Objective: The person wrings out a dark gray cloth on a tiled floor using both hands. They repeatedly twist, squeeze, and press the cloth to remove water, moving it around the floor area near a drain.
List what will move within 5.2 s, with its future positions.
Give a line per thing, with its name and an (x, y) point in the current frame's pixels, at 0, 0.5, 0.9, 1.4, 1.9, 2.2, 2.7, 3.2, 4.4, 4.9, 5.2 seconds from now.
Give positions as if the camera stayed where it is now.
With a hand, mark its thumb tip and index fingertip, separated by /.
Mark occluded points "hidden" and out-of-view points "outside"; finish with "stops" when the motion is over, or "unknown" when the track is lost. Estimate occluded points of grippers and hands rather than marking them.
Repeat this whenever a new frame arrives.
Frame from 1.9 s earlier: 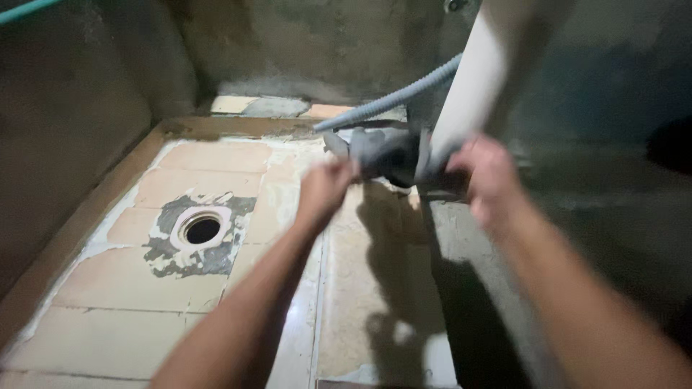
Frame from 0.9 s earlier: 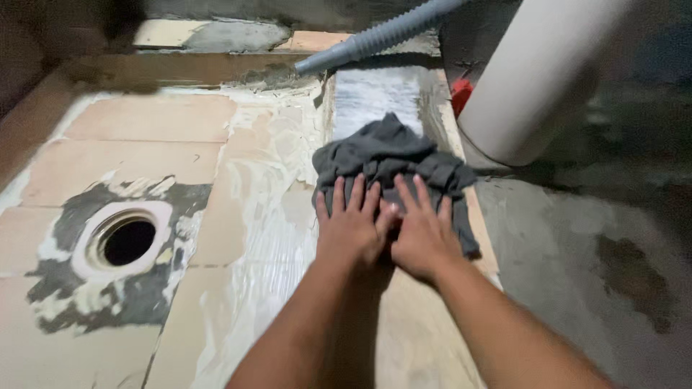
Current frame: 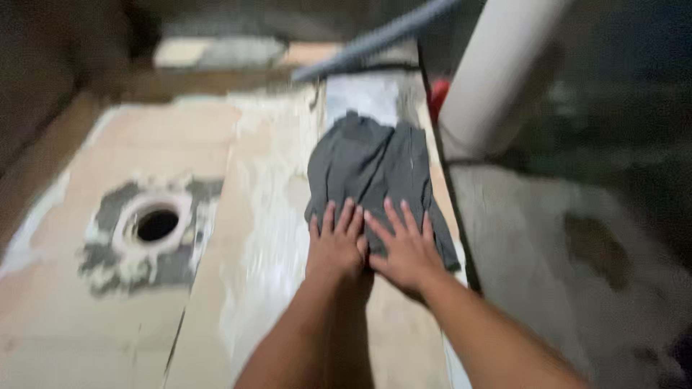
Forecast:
dark gray cloth: (374, 186) (376, 256) (363, 279) (372, 220) (371, 151) (372, 140) (381, 204) (387, 331) (380, 181) (382, 157) (386, 180)
left hand: (364, 241)/(359, 208) (366, 337)/(360, 293) (367, 314)/(354, 278) (380, 224)/(360, 197) (371, 140)/(360, 123) (364, 129)/(360, 118) (376, 210)/(363, 189) (384, 352)/(367, 311) (377, 169)/(365, 155) (376, 149)/(368, 132) (379, 180)/(368, 159)
right hand: (369, 262)/(368, 214) (374, 363)/(375, 300) (373, 309)/(373, 266) (369, 224)/(366, 194) (376, 154)/(369, 123) (369, 136)/(371, 113) (379, 217)/(379, 183) (383, 349)/(385, 301) (382, 177)/(378, 152) (381, 154)/(386, 128) (386, 185)/(394, 155)

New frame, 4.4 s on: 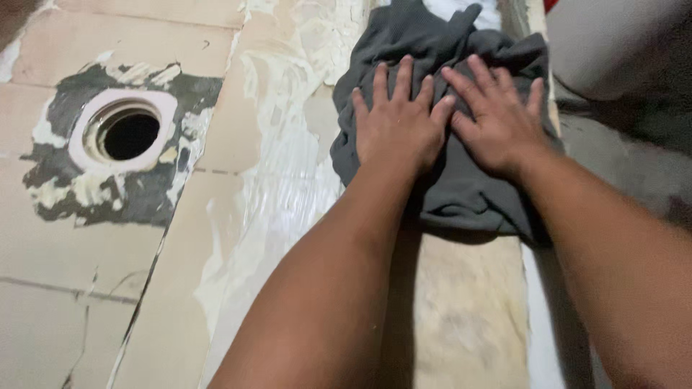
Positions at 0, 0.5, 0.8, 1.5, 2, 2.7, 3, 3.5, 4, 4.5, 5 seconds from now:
dark gray cloth: (446, 119) (449, 81) (458, 119) (443, 338) outside (430, 283) (440, 217) (446, 141) (442, 87) (433, 228) outside
left hand: (448, 98)/(429, 72) (447, 64)/(435, 35) (452, 118)/(435, 79) (430, 363)/(411, 301) outside/(395, 383) (421, 282)/(402, 233) (423, 188)/(405, 152) unknown
right hand: (448, 114)/(448, 70) (449, 75)/(463, 33) (455, 127)/(476, 78) (435, 353)/(464, 282) outside/(449, 368) (429, 280)/(436, 229) (438, 190)/(437, 152) (434, 93)/(437, 92) (442, 82)/(463, 46) (431, 235)/(457, 185) outside/(446, 338)

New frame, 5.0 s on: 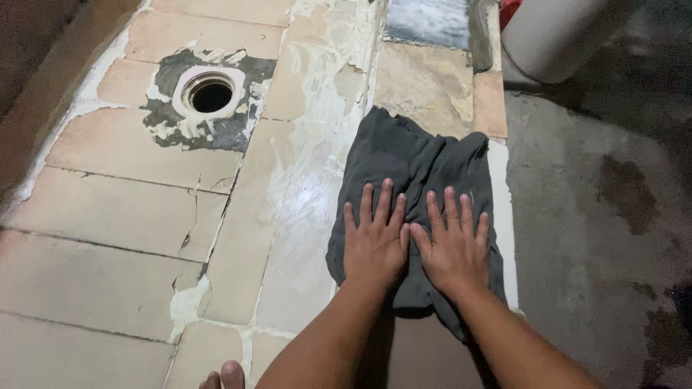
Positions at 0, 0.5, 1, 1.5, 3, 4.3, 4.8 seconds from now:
dark gray cloth: (416, 216) (418, 202) (433, 123) (435, 79) (424, 246) (431, 83) (426, 94)
left hand: (407, 226)/(400, 195) (413, 201)/(408, 170) (435, 116)/(430, 94) (437, 65)/(434, 47) (418, 258)/(410, 224) (424, 71)/(421, 54) (416, 96)/(410, 75)
right hand: (413, 227)/(432, 193) (419, 205)/(428, 173) (439, 121)/(445, 98) (442, 69)/(449, 49) (421, 261)/(435, 223) (431, 77)/(439, 52) (421, 97)/(436, 70)

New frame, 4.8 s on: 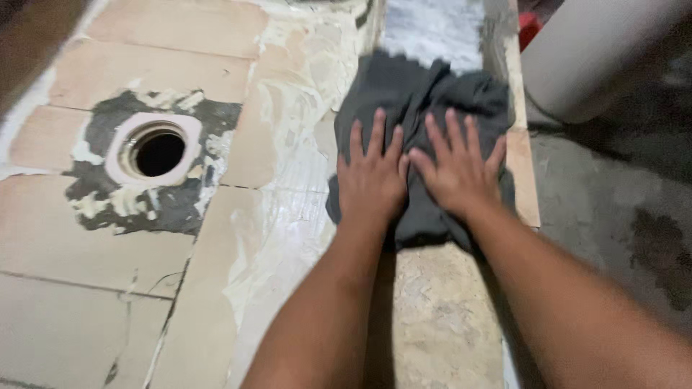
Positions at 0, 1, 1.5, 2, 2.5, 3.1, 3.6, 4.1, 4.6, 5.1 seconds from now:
dark gray cloth: (419, 151) outside (436, 316) (444, 140) (441, 117) (455, 211) (444, 333) (450, 341) (440, 196) (438, 86)
left hand: (406, 158)/(398, 128) outside (432, 310)/(418, 266) (442, 133)/(437, 107) (441, 101)/(434, 77) (448, 215)/(434, 177) (437, 364)/(425, 314) (443, 332)/(432, 284) (438, 179)/(426, 147) (437, 70)/(426, 48)
right hand: (413, 155)/(432, 117) outside/(432, 374) (433, 302)/(442, 249) (448, 138)/(460, 101) (449, 109)/(464, 76) (453, 218)/(477, 175) (444, 355)/(470, 307) (448, 334)/(465, 278) (441, 184)/(453, 145) (445, 73)/(450, 44)

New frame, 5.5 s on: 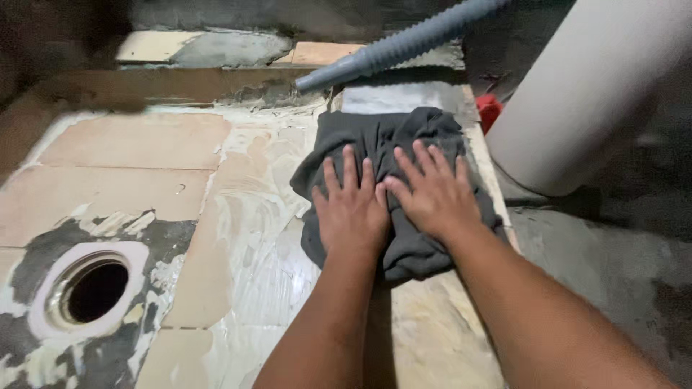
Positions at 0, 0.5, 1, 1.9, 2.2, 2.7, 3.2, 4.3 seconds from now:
dark gray cloth: (389, 189) (399, 304) outside outside outside (392, 291) (402, 242) outside
left hand: (382, 188)/(367, 159) (388, 312)/(369, 265) outside outside outside (406, 344)/(390, 287) (404, 259)/(389, 219) outside
right hand: (389, 187)/(401, 151) (396, 306)/(412, 255) outside outside outside (408, 347)/(417, 277) (411, 261)/(418, 216) outside

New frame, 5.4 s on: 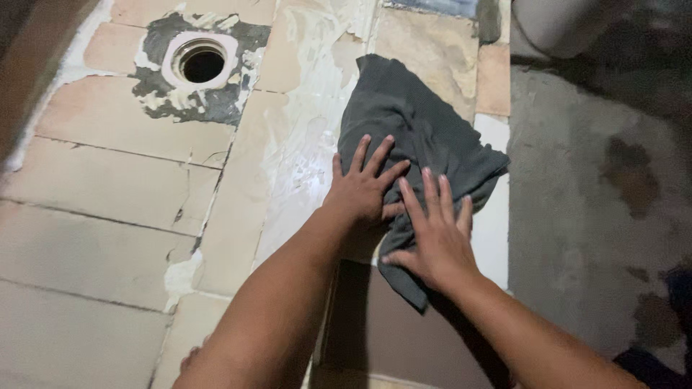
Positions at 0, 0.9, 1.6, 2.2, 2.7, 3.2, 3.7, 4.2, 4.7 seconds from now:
dark gray cloth: (416, 162) (414, 154) (415, 160) (415, 158) (411, 176) (411, 264) (421, 137) (344, 75) (313, 126)
left hand: (407, 213)/(405, 163) (408, 202)/(406, 154) (402, 206)/(407, 159) (412, 207)/(404, 158) (403, 221)/(402, 176) (411, 345)/(401, 276) (412, 185)/(412, 140) (316, 121)/(320, 105) (291, 176)/(298, 155)
right hand: (393, 267)/(406, 179) (398, 259)/(409, 176) (388, 262)/(392, 178) (427, 276)/(429, 186) (393, 288)/(402, 208) outside/(415, 304) (431, 200)/(429, 138) (334, 124)/(334, 92) (308, 185)/(309, 148)

